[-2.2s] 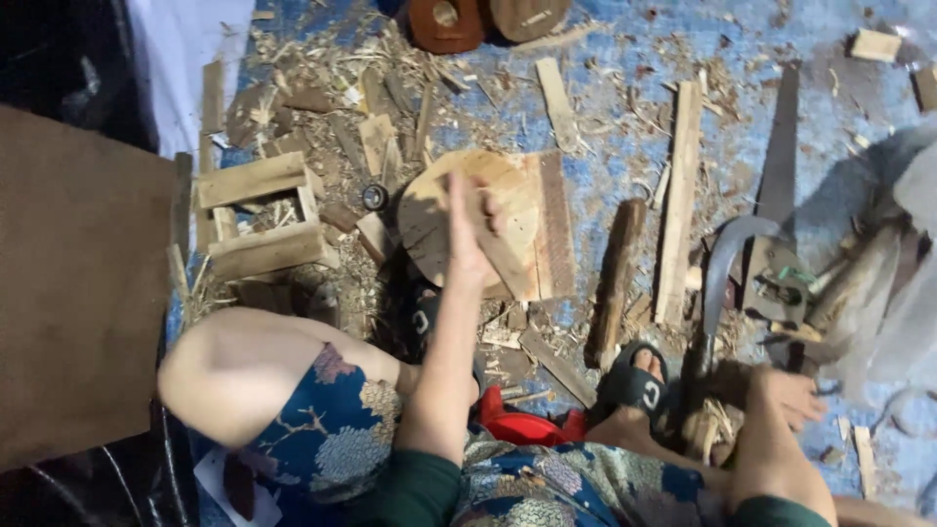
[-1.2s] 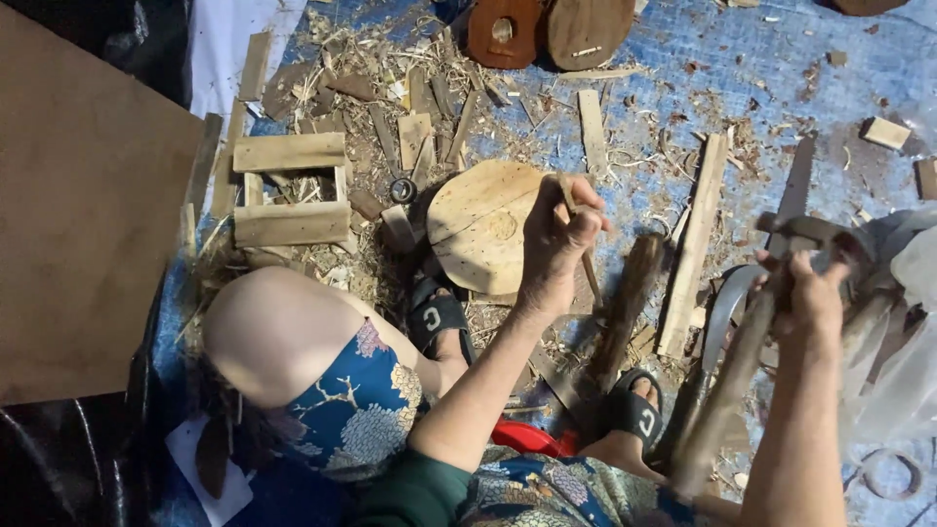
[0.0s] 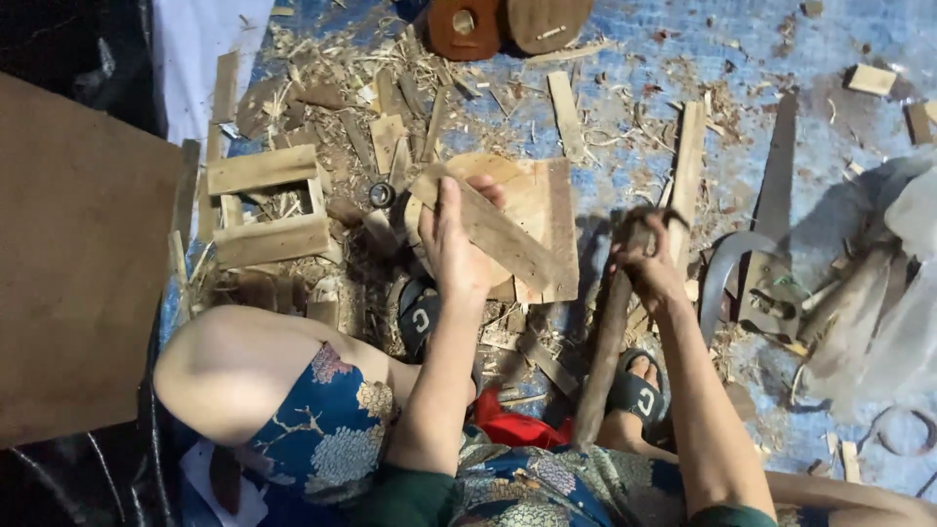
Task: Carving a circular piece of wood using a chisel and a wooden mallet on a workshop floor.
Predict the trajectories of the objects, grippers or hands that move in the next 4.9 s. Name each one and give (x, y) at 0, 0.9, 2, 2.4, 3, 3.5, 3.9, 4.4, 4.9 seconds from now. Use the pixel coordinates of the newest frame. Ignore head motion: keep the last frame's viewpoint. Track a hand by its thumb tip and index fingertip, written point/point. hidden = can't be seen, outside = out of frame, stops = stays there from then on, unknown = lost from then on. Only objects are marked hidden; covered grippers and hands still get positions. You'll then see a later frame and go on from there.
short flat wooden slat: (486, 228) (513, 216) (489, 209) (539, 206) (510, 199) (556, 236) (545, 237) (543, 238) (539, 231)
claw hammer with wooden handle: (612, 315) (739, 301) (739, 301) (739, 301) (729, 304) (696, 270) (610, 293) (600, 293) (596, 295)
round wooden disc: (471, 220) (471, 220) (424, 215) stops
left hand: (443, 175)/(456, 176) (494, 179)/(492, 175) (469, 197)/(462, 191) (543, 220)/(554, 201) (512, 234)/(497, 211) (525, 243)/(531, 231) (536, 237)/(524, 233) stops
right hand: (617, 253)/(650, 214) (558, 257)/(564, 225) (573, 214)/(581, 214) (740, 332)/(764, 345) (699, 306)/(713, 305) (667, 296)/(695, 275) (617, 331)/(642, 322) (610, 329)/(633, 309) (606, 335)/(626, 315)

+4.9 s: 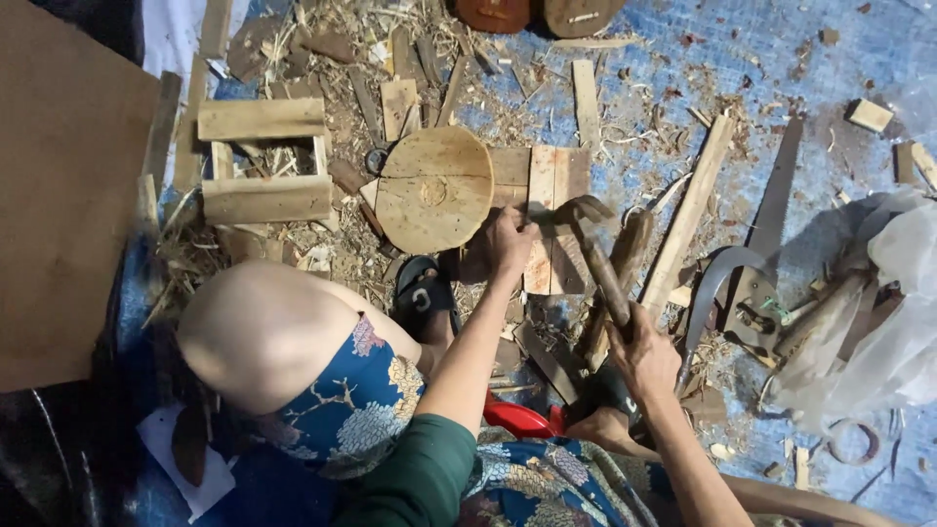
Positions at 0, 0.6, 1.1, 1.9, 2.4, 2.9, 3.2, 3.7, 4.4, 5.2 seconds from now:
short flat wooden slat: (545, 220) (555, 208) (560, 228) (641, 268) (635, 250) (576, 214) (551, 209) (548, 215) (548, 234) (581, 265)
claw hammer with wooden handle: (609, 285) (646, 323) (627, 323) (691, 336) (691, 336) (645, 323) (649, 316) (723, 243) (775, 205) (819, 208)
left hand: (536, 227)/(525, 220) (521, 192)/(518, 210) (528, 195)/(531, 221) (616, 209)/(600, 242) (625, 204)/(612, 247) (551, 197)/(550, 223) (529, 218)/(524, 223) (520, 219)/(520, 215) (529, 194)/(531, 195) (572, 168)/(568, 224)
right hand: (604, 326)/(624, 309) (626, 320)/(632, 323) (607, 325)/(616, 327) (698, 275)/(702, 250) (642, 253)/(650, 260) (634, 312)/(655, 323) (618, 318)/(654, 297) (675, 261)/(689, 247) (679, 242)/(694, 240) (674, 226)/(708, 212)

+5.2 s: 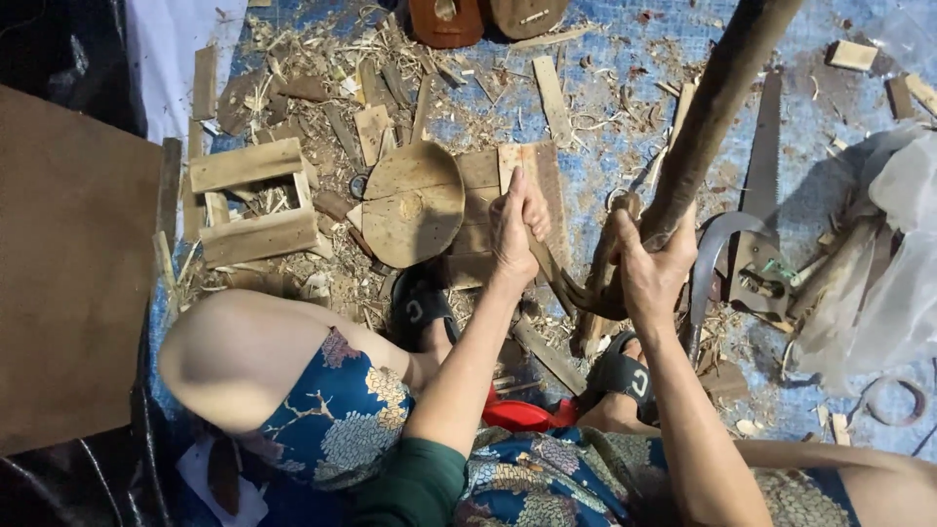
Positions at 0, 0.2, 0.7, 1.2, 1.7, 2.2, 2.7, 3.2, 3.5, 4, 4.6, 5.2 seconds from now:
short flat wooden slat: (543, 261) (553, 263) (557, 263) (569, 275) (573, 284) (556, 265) (557, 254) (568, 289) (571, 279) (573, 266) (566, 266) (561, 267)
claw hammer with wooden handle: (681, 176) (690, 169) (699, 169) (718, 174) (739, 182) (755, 229) (737, 270) (737, 255) (745, 250) (750, 240) (745, 249) (737, 258)
left hand: (518, 168)/(525, 223) (531, 175)/(539, 229) (533, 176)/(541, 228) (550, 197)/(561, 242) (595, 218)/(570, 244) (527, 197)/(539, 230) (591, 224)/(573, 226) (580, 236)/(590, 233) (581, 261)/(563, 220) (568, 307)/(555, 270) (567, 302)/(545, 278) (564, 300)/(557, 272)
right hand: (620, 208)/(652, 189) (617, 206)/(652, 191) (624, 200)/(662, 181) (644, 189)/(681, 174) (677, 187)/(683, 211) (682, 223)/(684, 245) (704, 243)/(698, 268) (723, 238)/(708, 261) (713, 234)/(719, 246) (708, 221)/(718, 236) (709, 224)/(730, 233) (682, 233)/(697, 255)

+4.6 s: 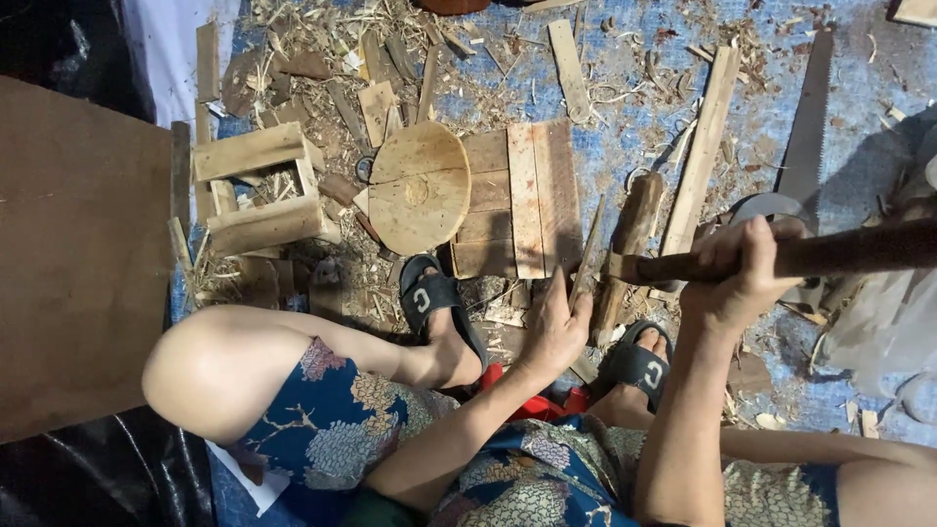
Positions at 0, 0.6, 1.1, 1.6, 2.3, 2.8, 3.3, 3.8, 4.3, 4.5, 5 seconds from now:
short flat wooden slat: (587, 256) (583, 257) (602, 264) (608, 288) (560, 245) (513, 216) (509, 216) (491, 203) (510, 195) (517, 192) (541, 187)
claw hammer with wooden handle: (788, 258) (775, 270) (789, 231) (790, 218) (766, 220) (629, 190) (550, 166) (533, 174) (558, 178) (582, 177) (582, 177)
left hand: (587, 296)/(565, 267) (585, 292)/(578, 261) (598, 317)/(607, 304) (596, 355)/(623, 339) (588, 282)/(582, 277) (553, 253)/(553, 244) (542, 252)/(543, 243) (524, 233)/(524, 228) (543, 224)/(542, 219) (547, 222)/(546, 216) (552, 205)/(544, 214)
right hand: (750, 220)/(774, 230) (715, 231)/(731, 257) (758, 204)/(767, 217) (760, 214)/(764, 226) (718, 213)/(731, 232) (590, 211)/(608, 221) (527, 202)/(560, 203) (548, 187)/(563, 186) (583, 201)/(585, 195) (591, 189)/(588, 193) (600, 190)/(596, 204)

